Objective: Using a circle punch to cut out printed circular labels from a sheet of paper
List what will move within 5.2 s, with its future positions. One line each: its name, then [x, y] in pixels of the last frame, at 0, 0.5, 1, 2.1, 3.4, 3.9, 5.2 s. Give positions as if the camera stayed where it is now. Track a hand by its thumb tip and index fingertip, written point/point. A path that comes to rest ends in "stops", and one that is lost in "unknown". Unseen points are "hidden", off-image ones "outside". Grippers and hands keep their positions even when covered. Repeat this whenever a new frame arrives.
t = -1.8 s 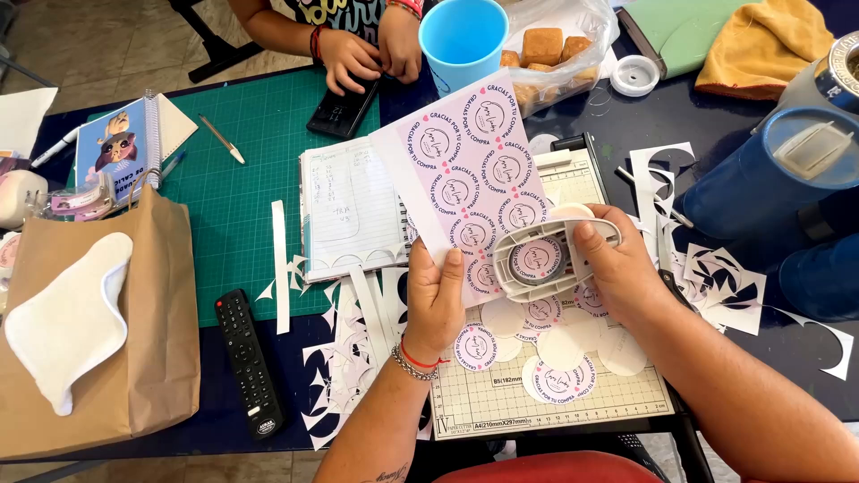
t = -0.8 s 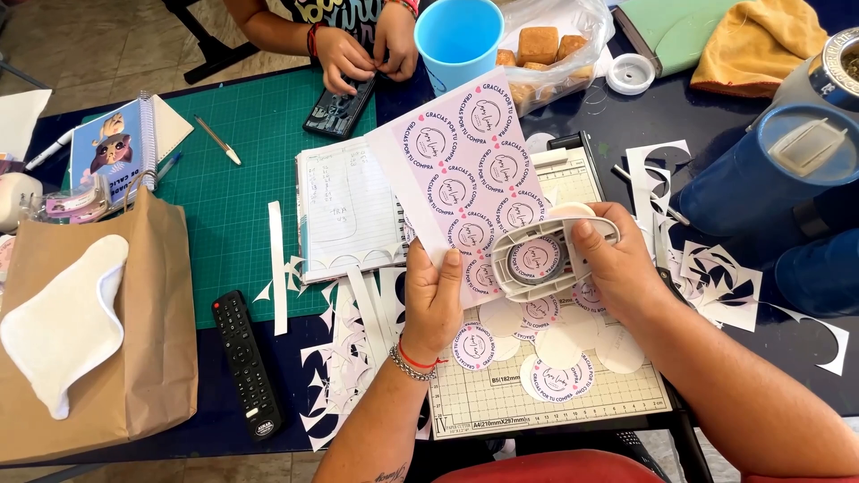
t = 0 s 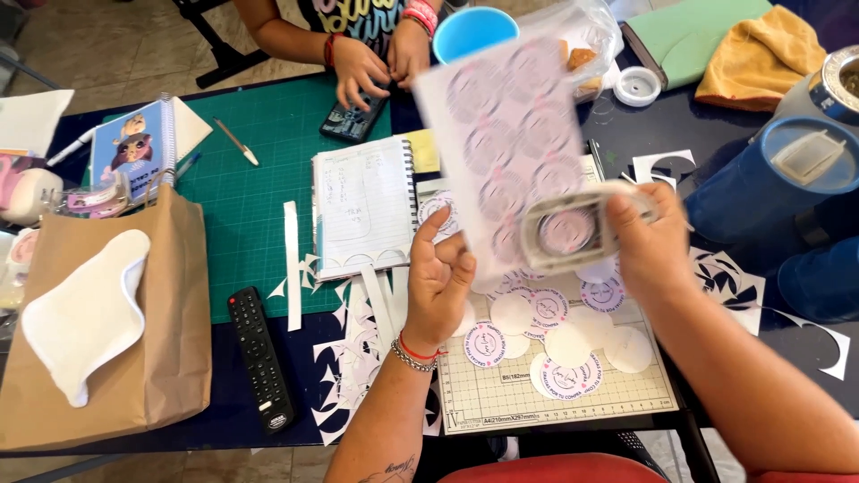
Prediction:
printed label sheet: [503, 154] [367, 202] [362, 216] [463, 221] [510, 222] stops
pink and white circle punch: [580, 225] [474, 140] [442, 157] [596, 211] [566, 251] stops
left hand: [466, 259]/[445, 211] [412, 224]/[368, 191] [378, 210]/[365, 207] [425, 233]/[420, 196] [476, 241]/[476, 238] stops
right hand: [612, 197]/[625, 201] [469, 175]/[509, 109] [448, 193]/[462, 106] [647, 180]/[621, 184] [600, 223]/[591, 212] stops

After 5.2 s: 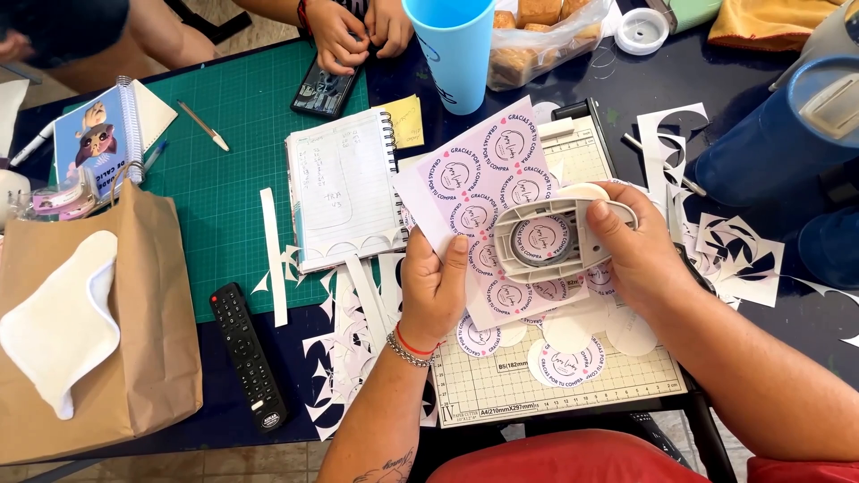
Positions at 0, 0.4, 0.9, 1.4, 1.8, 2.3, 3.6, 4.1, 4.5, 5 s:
printed label sheet: [491, 209] [493, 208] [492, 208] [492, 209] [493, 210] [491, 213] [357, 185] [360, 183] [425, 206] [493, 243]
pink and white circle punch: [556, 236] [556, 235] [555, 236] [556, 236] [556, 238] [558, 241] [580, 267] [575, 269] [634, 190] [570, 232]
left hand: [457, 235]/[456, 223] [456, 237]/[454, 228] [458, 233]/[455, 222] [460, 232]/[457, 227] [458, 235]/[458, 227] [456, 241]/[456, 234] [344, 236]/[315, 207] [351, 232]/[319, 201] [400, 235]/[392, 199] [464, 257]/[470, 228]
right hand: [592, 205]/[585, 193] [592, 204]/[586, 194] [592, 206]/[589, 197] [590, 204]/[587, 197] [591, 206]/[591, 200] [592, 204]/[596, 203] [577, 320]/[663, 233] [586, 327]/[643, 211] [720, 172]/[647, 145] [632, 208]/[585, 195]

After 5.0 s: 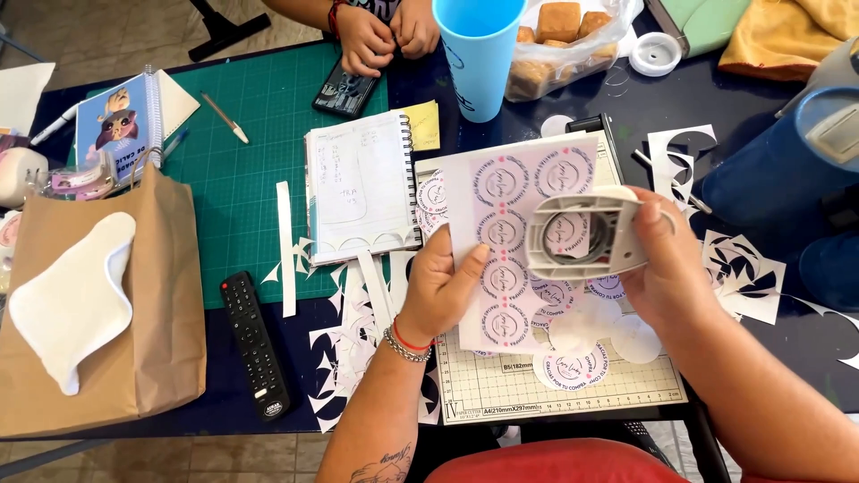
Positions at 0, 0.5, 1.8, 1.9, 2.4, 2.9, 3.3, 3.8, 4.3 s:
printed label sheet: [513, 239] [523, 244] [527, 245] [526, 246] [528, 246] [527, 247] [527, 249] [528, 250] [480, 239]
pink and white circle punch: [587, 233] [582, 235] [579, 237] [579, 236] [578, 236] [578, 237] [581, 237] [587, 238] [616, 228]
left hand: [484, 250]/[490, 224] [496, 240]/[501, 239] [497, 243]/[503, 243] [497, 244]/[502, 242] [499, 243]/[502, 247] [498, 243]/[502, 249] [503, 246]/[503, 255] [508, 252]/[505, 260] [451, 260]/[460, 233]
right hand: [651, 211]/[602, 200] [639, 201]/[607, 185] [637, 208]/[615, 195] [636, 210]/[616, 195] [634, 210]/[616, 198] [633, 214]/[617, 201] [633, 212]/[625, 206] [643, 220]/[634, 203] [670, 253]/[677, 168]

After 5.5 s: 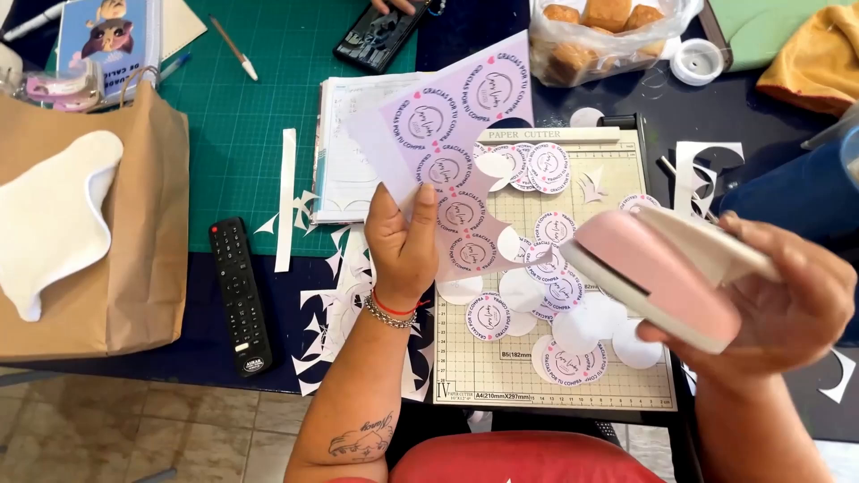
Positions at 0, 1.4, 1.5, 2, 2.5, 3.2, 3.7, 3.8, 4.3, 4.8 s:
printed label sheet: [446, 161] [517, 227] [522, 233] [546, 271] [542, 279] [531, 283] stops
pink and white circle punch: [658, 275] [663, 210] [664, 211] [626, 224] [614, 231] [614, 230] [615, 232] [615, 231] [607, 234] [607, 235]
left hand: [426, 192]/[415, 154] [487, 218]/[500, 186] [492, 223]/[508, 207] [541, 244]/[549, 237] [538, 242]/[541, 228] [529, 234]/[535, 226] [534, 234]/[538, 228] stops
right hand: [639, 335]/[793, 250] [759, 199]/[701, 182] [758, 199]/[698, 180] [707, 205]/[648, 191] [687, 208]/[637, 187] [690, 204]/[642, 186] [686, 202]/[643, 185] [684, 203]/[643, 186] [680, 208]/[645, 194] [677, 209]/[645, 197]

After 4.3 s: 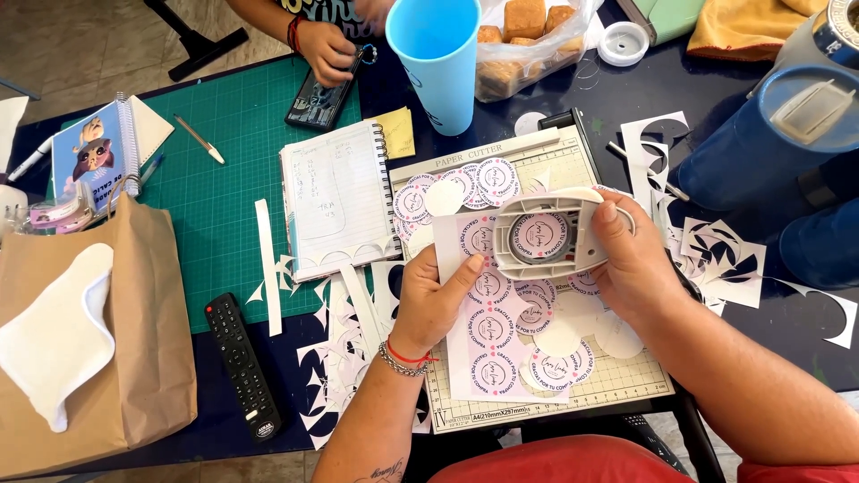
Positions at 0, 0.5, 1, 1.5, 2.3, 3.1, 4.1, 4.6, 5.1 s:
printed label sheet: [487, 303] [488, 304] [487, 304] [488, 303] [490, 307] [496, 280] [389, 230] [388, 229] [397, 232]
pink and white circle punch: [552, 235] [552, 236] [552, 236] [552, 236] [552, 237] [577, 221] [596, 256] [614, 251] [571, 275]
left hand: [479, 254]/[484, 247] [477, 253]/[485, 247] [479, 254]/[484, 249] [479, 255]/[485, 250] [482, 261]/[487, 254] [488, 277]/[492, 265] [375, 230]/[365, 199] [366, 229]/[370, 198] [373, 231]/[377, 200]
right hand: [604, 199]/[582, 187] [603, 199]/[584, 190] [603, 200]/[584, 191] [601, 200]/[584, 191] [606, 203]/[590, 199] [645, 199]/[625, 192] [591, 312]/[681, 212] [639, 305]/[699, 183] [554, 339]/[634, 278]

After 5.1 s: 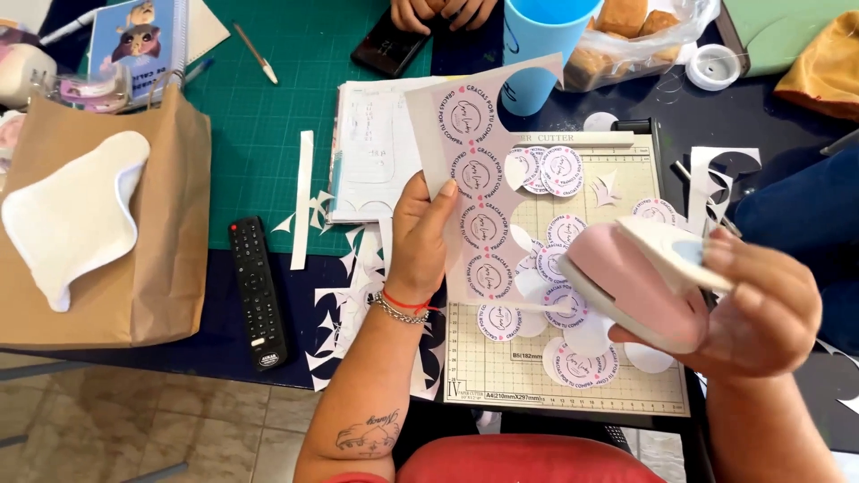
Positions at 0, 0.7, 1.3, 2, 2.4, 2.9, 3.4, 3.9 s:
printed label sheet: [472, 192] [496, 204] [467, 172] [490, 165] [543, 192] [545, 171] [695, 167] [778, 198]
pink and white circle punch: [640, 279] [704, 202] [639, 228] [633, 280] [606, 309] stops
black-handled scissors: hidden hidden hidden [797, 328] [713, 292] [738, 299] [804, 320] [848, 359]
left hand: [450, 184]/[460, 154] [480, 209]/[484, 172] [465, 191]/[443, 142] [493, 214]/[480, 174] [527, 248]/[531, 203] [534, 229]/[536, 183] [679, 245]/[689, 190] [740, 290]/[764, 224]
right hand: [612, 337]/[746, 293] [790, 206]/[700, 164] [626, 270]/[720, 194] [635, 387]/[626, 326] [686, 320]/[710, 296] [732, 336]/[753, 303] [780, 349]/[746, 310] [801, 416]/[748, 346]

